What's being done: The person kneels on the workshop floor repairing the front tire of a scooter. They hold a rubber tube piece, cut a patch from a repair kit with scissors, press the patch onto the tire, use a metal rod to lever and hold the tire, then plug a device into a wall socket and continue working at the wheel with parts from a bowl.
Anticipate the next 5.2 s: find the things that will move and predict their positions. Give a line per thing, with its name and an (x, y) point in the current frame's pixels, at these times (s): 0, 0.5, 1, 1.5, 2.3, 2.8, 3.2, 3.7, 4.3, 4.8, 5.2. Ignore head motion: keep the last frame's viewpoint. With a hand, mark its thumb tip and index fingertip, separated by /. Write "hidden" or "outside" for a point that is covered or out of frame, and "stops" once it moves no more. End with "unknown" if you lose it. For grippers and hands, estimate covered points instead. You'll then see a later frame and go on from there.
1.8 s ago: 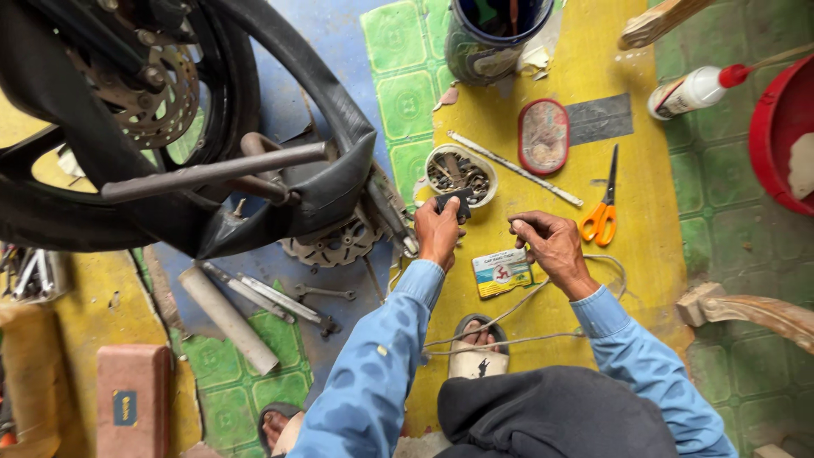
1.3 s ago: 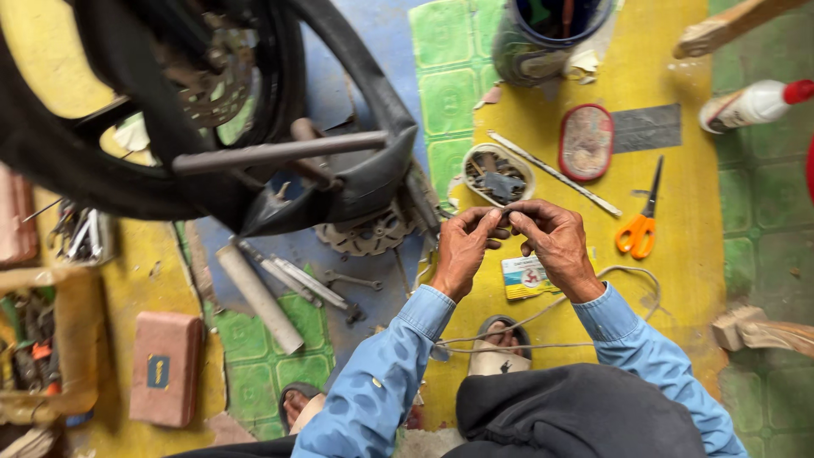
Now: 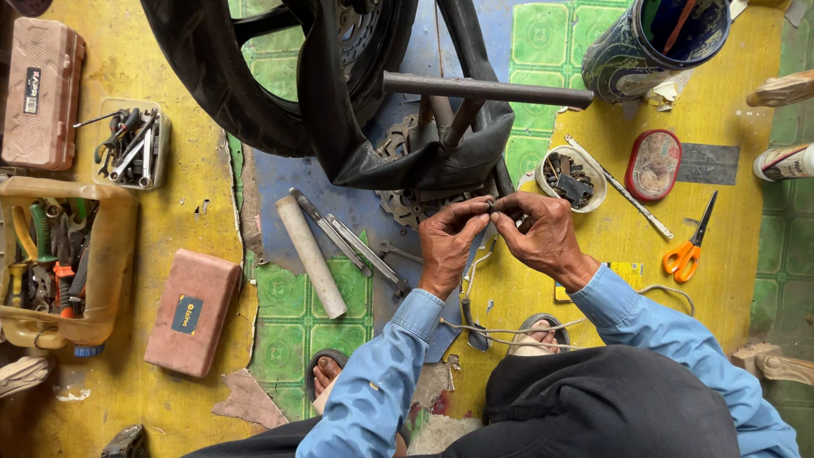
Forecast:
small black rubber patch: (491, 206) (497, 210) (502, 213) (503, 211) (509, 218) (500, 228) (490, 227) (484, 222) (485, 223) (454, 170) (448, 166)
left hand: (485, 217)/(484, 205) (492, 220)/(491, 207) (496, 224)/(496, 211) (495, 223)/(496, 212) (502, 227)/(501, 216) (492, 228)/(496, 228) (475, 225)/(480, 225) (471, 224)/(480, 223) (470, 226)/(478, 225) (441, 187)/(438, 164) (448, 178)/(434, 150)
right hand: (496, 214)/(496, 206) (503, 218)/(503, 211) (506, 219)/(507, 216) (504, 216)/(506, 213) (512, 220)/(519, 220) (506, 226)/(511, 230) (512, 226)/(512, 228) (508, 236)/(510, 209) (488, 232)/(483, 215) (474, 174)/(472, 158) (464, 166)/(462, 151)

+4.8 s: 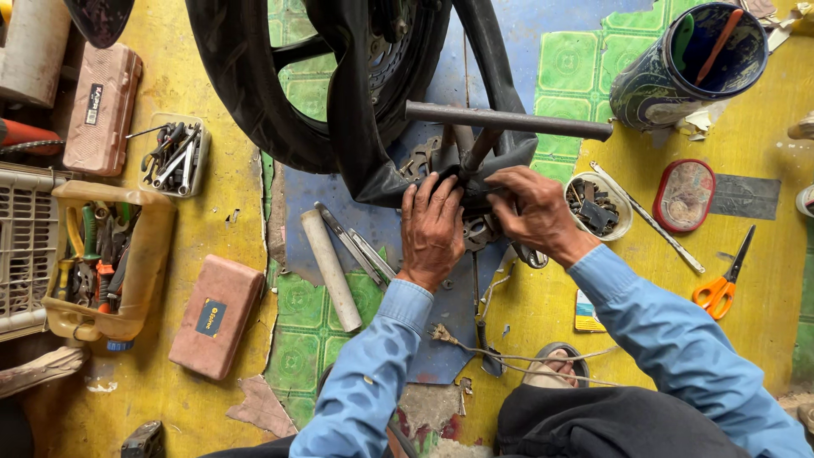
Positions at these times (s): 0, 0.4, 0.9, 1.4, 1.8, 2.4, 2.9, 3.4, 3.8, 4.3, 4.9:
left hand: (459, 209)/(457, 187) (467, 200)/(455, 172) (461, 193)/(446, 168) (458, 179)/(438, 168) (460, 169)/(440, 171) stops
right hand: (492, 198)/(491, 182) (484, 190)/(482, 175) (498, 184)/(497, 165) (483, 202)/(476, 185) (479, 197)/(475, 180) (474, 190)/(467, 174) (471, 193)/(466, 178) (476, 194)/(474, 178) (470, 191)/(472, 178) (468, 186)/(476, 172) (468, 187)/(465, 177)

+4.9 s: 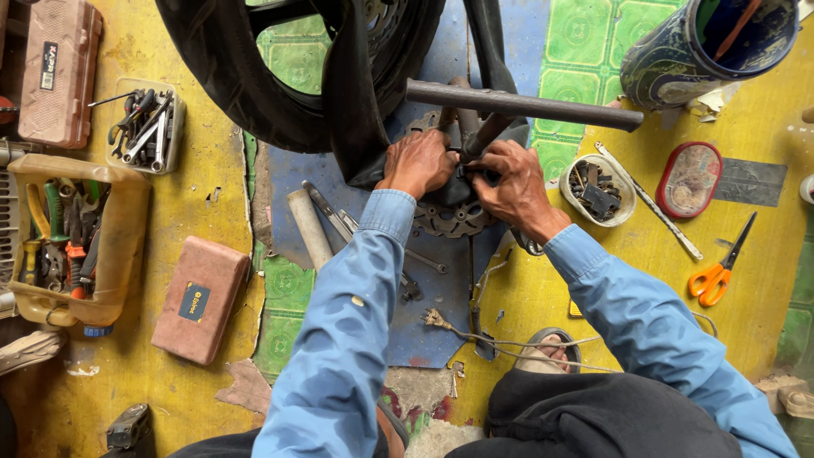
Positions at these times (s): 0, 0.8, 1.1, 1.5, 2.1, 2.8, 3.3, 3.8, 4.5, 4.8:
black inner tube: (354, 127) (354, 127) (354, 127) (354, 127) (354, 127) (292, 100) (340, 135) (316, 90) (319, 88) (320, 73)
metal T-handle of screw press: (524, 106) (524, 106) (524, 106) (524, 106) (524, 106) (524, 106) (522, 107) (520, 107) (497, 124) (497, 124)
left hand: (455, 154)/(442, 153) (462, 194)/(460, 164) (461, 191)/(461, 161) (461, 193)/(463, 161) (463, 192)/(462, 158) (458, 190)/(455, 149) (463, 190)/(458, 152) (467, 192)/(459, 159) stops
right hand: (469, 173)/(466, 161) (502, 141)/(505, 119) (503, 134)/(505, 120) (480, 137)/(484, 111) outside outside (269, 60)/(302, 19) (569, 101)/(567, 99) outside outside

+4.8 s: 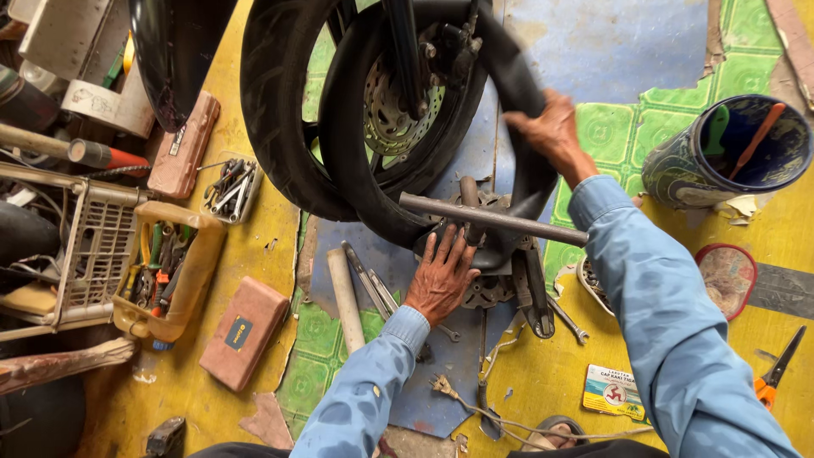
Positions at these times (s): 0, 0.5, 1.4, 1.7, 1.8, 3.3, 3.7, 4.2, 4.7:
yellow printed cardboard packet: (617, 393) (617, 393) (617, 393) (617, 393) (617, 393) (617, 393) (616, 407) (537, 253) (514, 246)
black inner tube: (352, 172) (360, 186) (362, 199) stops
metal T-handle of screw press: (496, 220) (496, 220) (492, 220) (482, 215) (481, 207) (488, 195) stops
left hand: (478, 272)/(471, 241) (482, 271)/(471, 239) (468, 269)/(472, 237) (471, 267)/(470, 235) (472, 259)/(470, 228) (470, 253)/(473, 224) stops
right hand: (498, 106)/(525, 92) (511, 177)/(528, 124) (433, 233)/(450, 222) (439, 236)/(444, 226) (444, 231)/(449, 222) (595, 347)/(596, 321) (607, 403)/(616, 386) (558, 242)/(551, 243) (525, 236)/(524, 236)

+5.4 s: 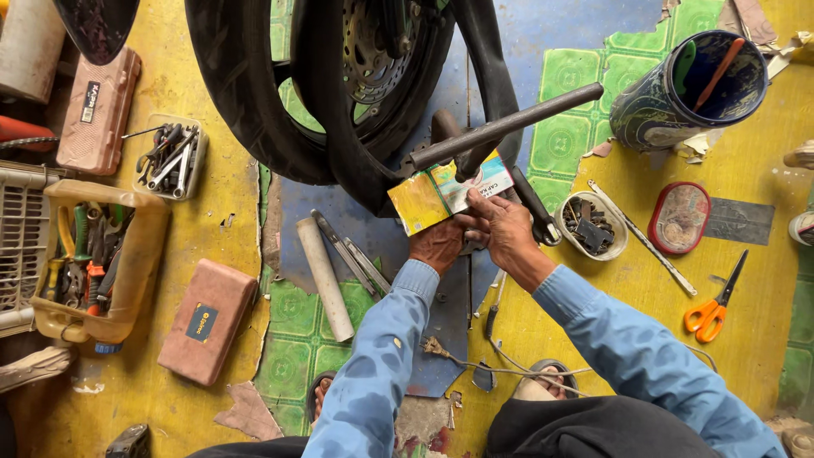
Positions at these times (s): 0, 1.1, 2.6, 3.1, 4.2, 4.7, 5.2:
yellow printed cardboard packet: (450, 187) (447, 180) (453, 179) (454, 179) (458, 171) (461, 174) (464, 175)
left hand: (461, 216)/(467, 199) (458, 213)/(461, 180) (455, 213)/(461, 186) (457, 223)/(443, 190) (468, 207)/(461, 182) stops
right hand: (466, 177)/(463, 187) (472, 199)/(451, 176) (467, 213)/(454, 179) (464, 214)/(454, 179) (473, 198)/(455, 177) (476, 197)/(454, 178) (468, 197)/(452, 180)

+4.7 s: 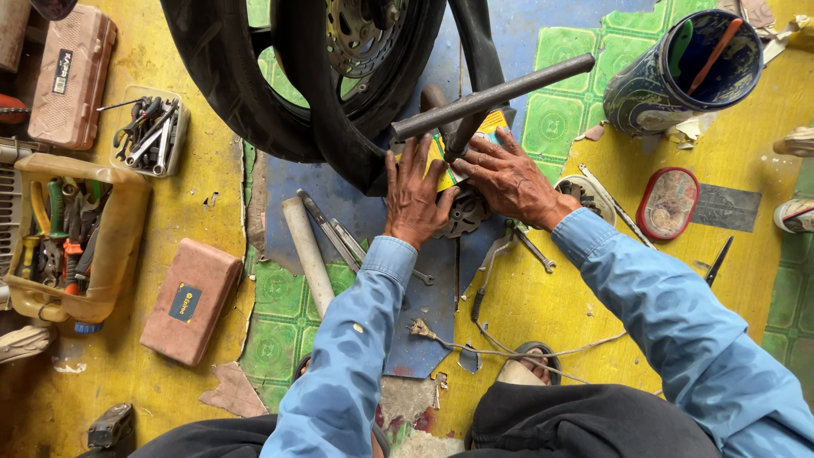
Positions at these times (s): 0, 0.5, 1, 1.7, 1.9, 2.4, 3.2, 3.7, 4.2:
yellow printed cardboard packet: (449, 153) (452, 154) (451, 156) (460, 158) (457, 156) (429, 164) (423, 172) (432, 190) hidden
old corded electric iron: hidden hidden hidden (551, 196) (606, 189) (525, 145) (495, 148) (474, 155) (476, 152)
left hand: (455, 190)/(445, 161) (455, 191)/(445, 158) (469, 204)/(461, 170) (473, 206)/(470, 170) (470, 205)/(470, 170) (462, 207)/(468, 176) (443, 196)/(436, 180) (446, 196)/(428, 169) (444, 189)/(432, 159)
right hand: (463, 177)/(441, 157) (455, 176)/(439, 158) (487, 165)/(462, 147) (566, 192)/(573, 172) (635, 199)/(648, 172) (565, 155)/(561, 123) (539, 146)/(538, 122) (515, 154)/(506, 132) (515, 148)/(499, 119)

